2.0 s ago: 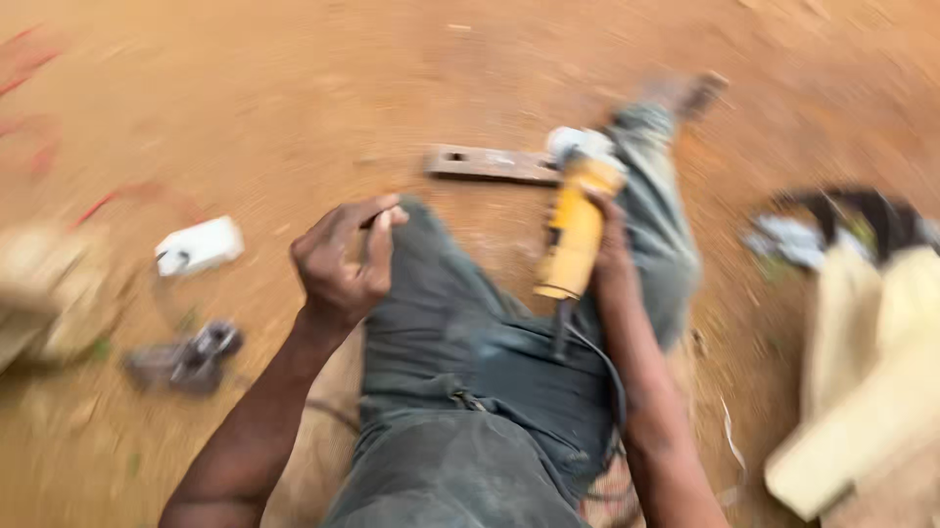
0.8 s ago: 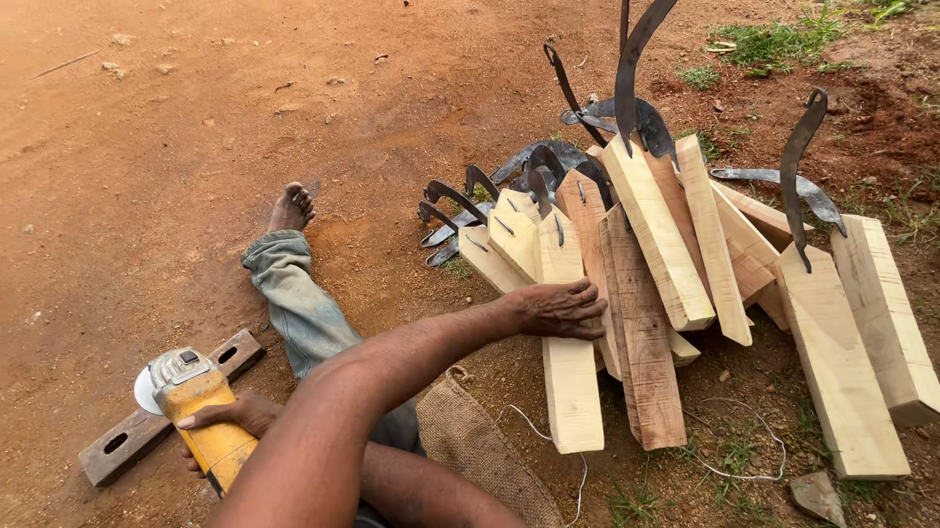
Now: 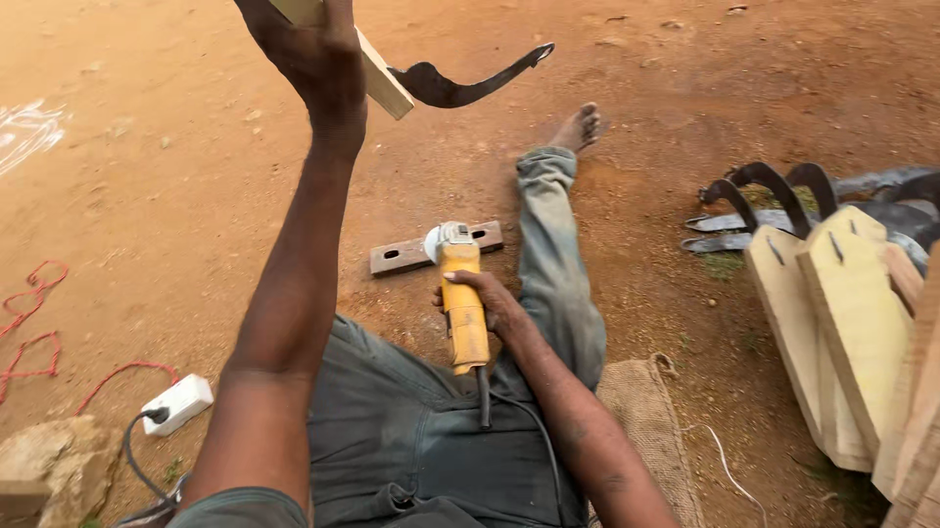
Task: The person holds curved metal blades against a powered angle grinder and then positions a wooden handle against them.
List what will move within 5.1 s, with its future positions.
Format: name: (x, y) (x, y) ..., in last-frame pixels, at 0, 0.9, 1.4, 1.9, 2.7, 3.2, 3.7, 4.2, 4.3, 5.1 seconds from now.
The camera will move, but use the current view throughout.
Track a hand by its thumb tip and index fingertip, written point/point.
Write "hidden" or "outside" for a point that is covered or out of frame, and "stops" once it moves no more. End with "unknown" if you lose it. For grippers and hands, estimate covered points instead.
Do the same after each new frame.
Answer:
yellow angle grinder: (461, 298) (511, 289) (494, 276) (489, 282) (465, 286) stops
curved metal blade with wooden handle: (379, 76) (358, 233) (375, 235) stops
left hand: (312, 2)/outside (342, 184)/(334, 182) (356, 168)/(340, 166) (347, 176)/(336, 173) stops
right hand: (450, 276)/(441, 288) (506, 262)/(502, 267) (475, 249)/(477, 259) (470, 258)/(479, 265) (456, 258)/(448, 276) (455, 253)/(444, 275) (453, 261)/(449, 277) (456, 252)/(437, 269) stops

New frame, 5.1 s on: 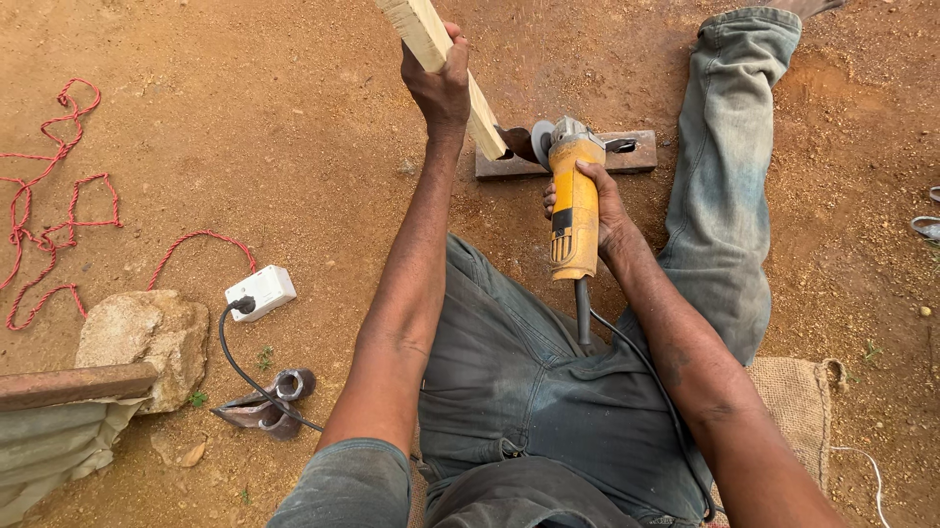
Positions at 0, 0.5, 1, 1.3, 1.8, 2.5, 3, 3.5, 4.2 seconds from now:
yellow angle grinder: (574, 201) (572, 199) (598, 201) (612, 200) (590, 204) (588, 204) (570, 201) (606, 193) (673, 145)
curved metal blade with wooden handle: (480, 119) (481, 122) (478, 122) (477, 129) (478, 123) (479, 126) (478, 123) (474, 125) (427, 134)
left hand: (455, 44)/(450, 32) (455, 44)/(450, 34) (451, 45)/(447, 34) (449, 50)/(446, 39) (453, 45)/(449, 37) (455, 44)/(453, 38) (453, 50)/(453, 40) (442, 46)/(444, 36) (312, 78)/(318, 81)
right hand: (581, 160)/(550, 178) (577, 161)/(547, 180) (585, 172)/(582, 180) (600, 170)/(600, 178) (577, 178)/(579, 185) (572, 176)/(573, 185) (574, 165)/(549, 184) (593, 165)/(592, 174) (685, 112)/(658, 120)

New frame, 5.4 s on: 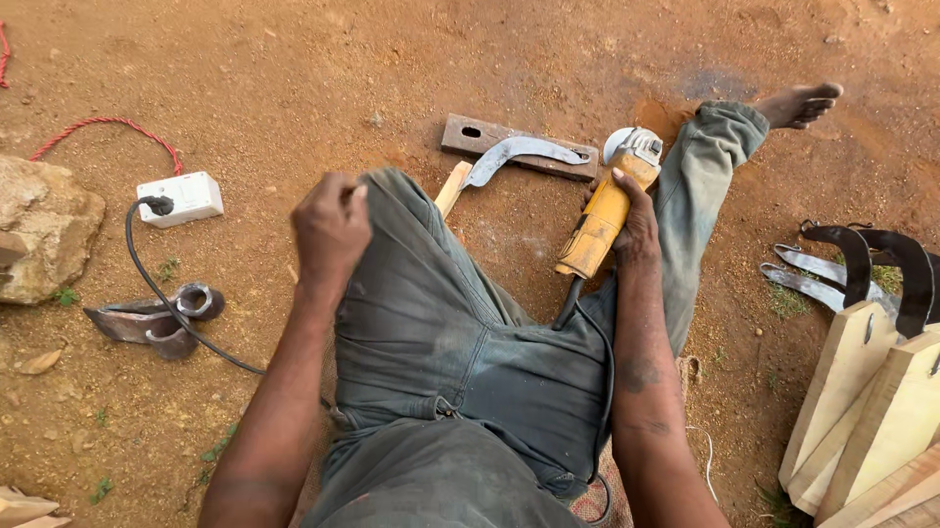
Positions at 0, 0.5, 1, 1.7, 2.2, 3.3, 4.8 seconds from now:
yellow angle grinder: (609, 205) (621, 189) (613, 189) (624, 192) (576, 208) (548, 204) (558, 203)
curved metal blade with wooden handle: (457, 182) (463, 167) (452, 166) (464, 170) (444, 189) (435, 182) (435, 182)
left hand: (370, 204)/(367, 204) (452, 177)/(447, 175) (443, 180)/(439, 178) (456, 185)/(450, 179) (503, 178)/(486, 181) (548, 204)/(545, 243) (549, 203)/(550, 240)
right hand: (616, 177)/(602, 183) (630, 158)/(615, 160) (621, 160)/(610, 161) (636, 162)/(615, 166) (577, 179)/(571, 183) (535, 180)/(541, 187) (541, 180)/(547, 187)

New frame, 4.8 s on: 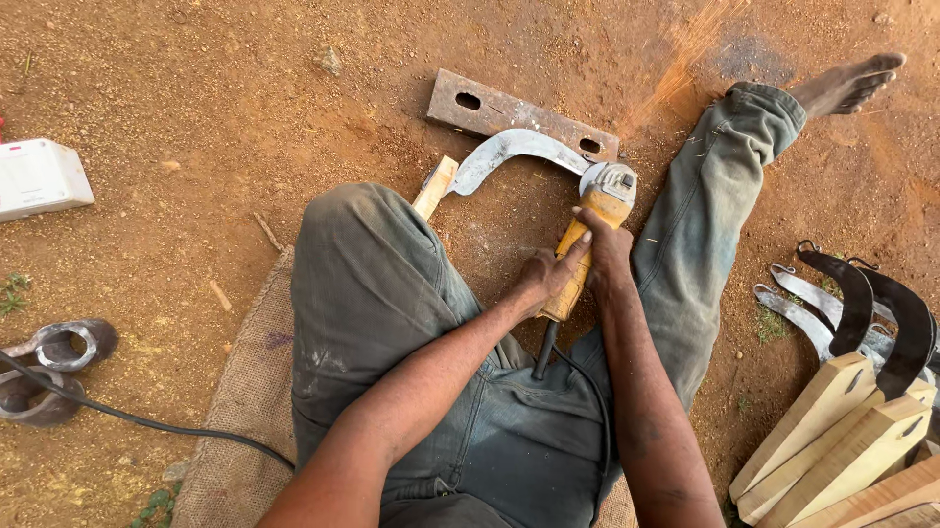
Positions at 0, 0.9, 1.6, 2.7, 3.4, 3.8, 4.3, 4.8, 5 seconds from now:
yellow angle grinder: (589, 241) (579, 228) (569, 220) (561, 217) (559, 213) (557, 213) (544, 222) stops
left hand: (580, 241)/(566, 275) (572, 239)/(555, 274) (565, 230)/(554, 263) (555, 227)/(551, 261) (551, 221)/(550, 254) (551, 223)/(551, 253) (551, 236)/(552, 262) (546, 244)/(551, 261) (547, 239)/(550, 269)
right hand: (577, 210)/(578, 212) (572, 206)/(573, 206) (558, 200)/(561, 196) (542, 198)/(547, 196) (538, 198)/(544, 194) (537, 201)/(541, 194) (531, 215)/(535, 206) (523, 224)/(529, 211) (526, 221)/(532, 208)

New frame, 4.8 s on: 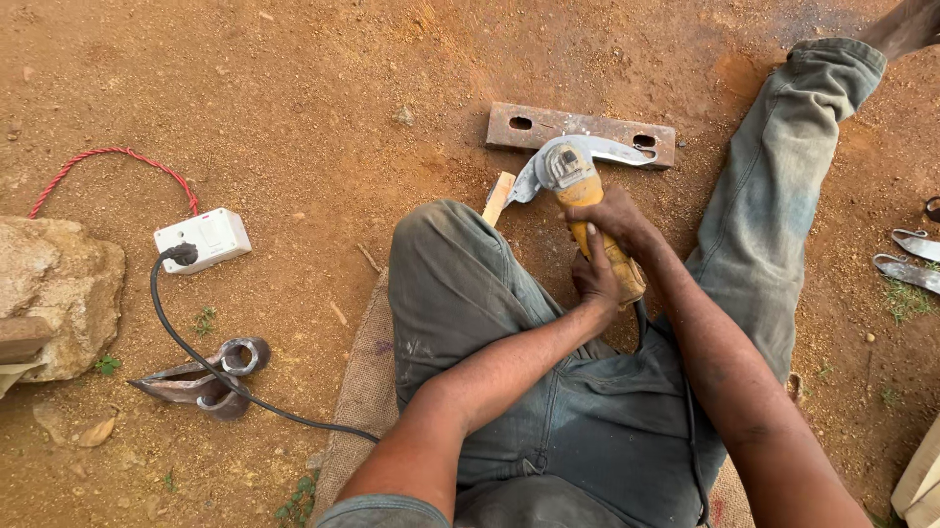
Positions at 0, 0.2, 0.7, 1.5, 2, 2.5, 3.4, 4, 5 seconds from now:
yellow angle grinder: (590, 220) (591, 219) (585, 218) (587, 229) (601, 213) (606, 212) (618, 220) (616, 219) (613, 212)
right hand: (568, 219)/(576, 207) (570, 216)/(578, 204) (565, 222)/(568, 209) (566, 228)/(567, 216) (579, 209)/(583, 203) (586, 201)/(589, 195) (599, 202)/(605, 200) stops

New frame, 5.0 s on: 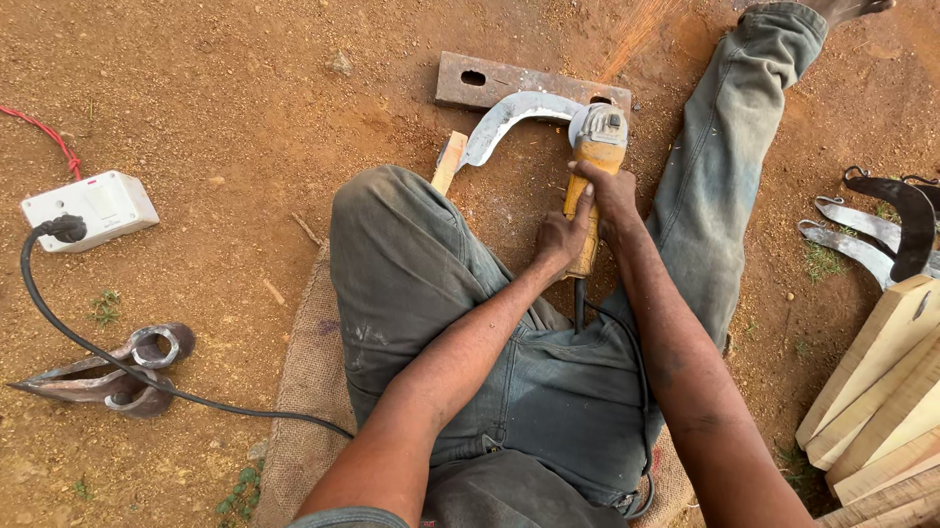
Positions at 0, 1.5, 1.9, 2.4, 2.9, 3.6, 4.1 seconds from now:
yellow angle grinder: (590, 188) (685, 226) (744, 230) (737, 228) (725, 230) (583, 171) (556, 177)
curved metal blade with wooden handle: (451, 157) (451, 157) (439, 141) (395, 117) (437, 182) (440, 223) (440, 223)
left hand: (582, 197)/(573, 232) (490, 186)/(488, 191) (370, 258)/(364, 260) (401, 238)/(391, 245) (321, 207)/(306, 217) (584, 172)/(596, 201) (565, 188)/(572, 203)
right hand: (579, 170)/(582, 168) (710, 206)/(683, 184) (792, 217)/(749, 182) (786, 216)/(743, 183) (770, 211)/(718, 188) (564, 150)/(567, 142) (535, 160)/(539, 144)

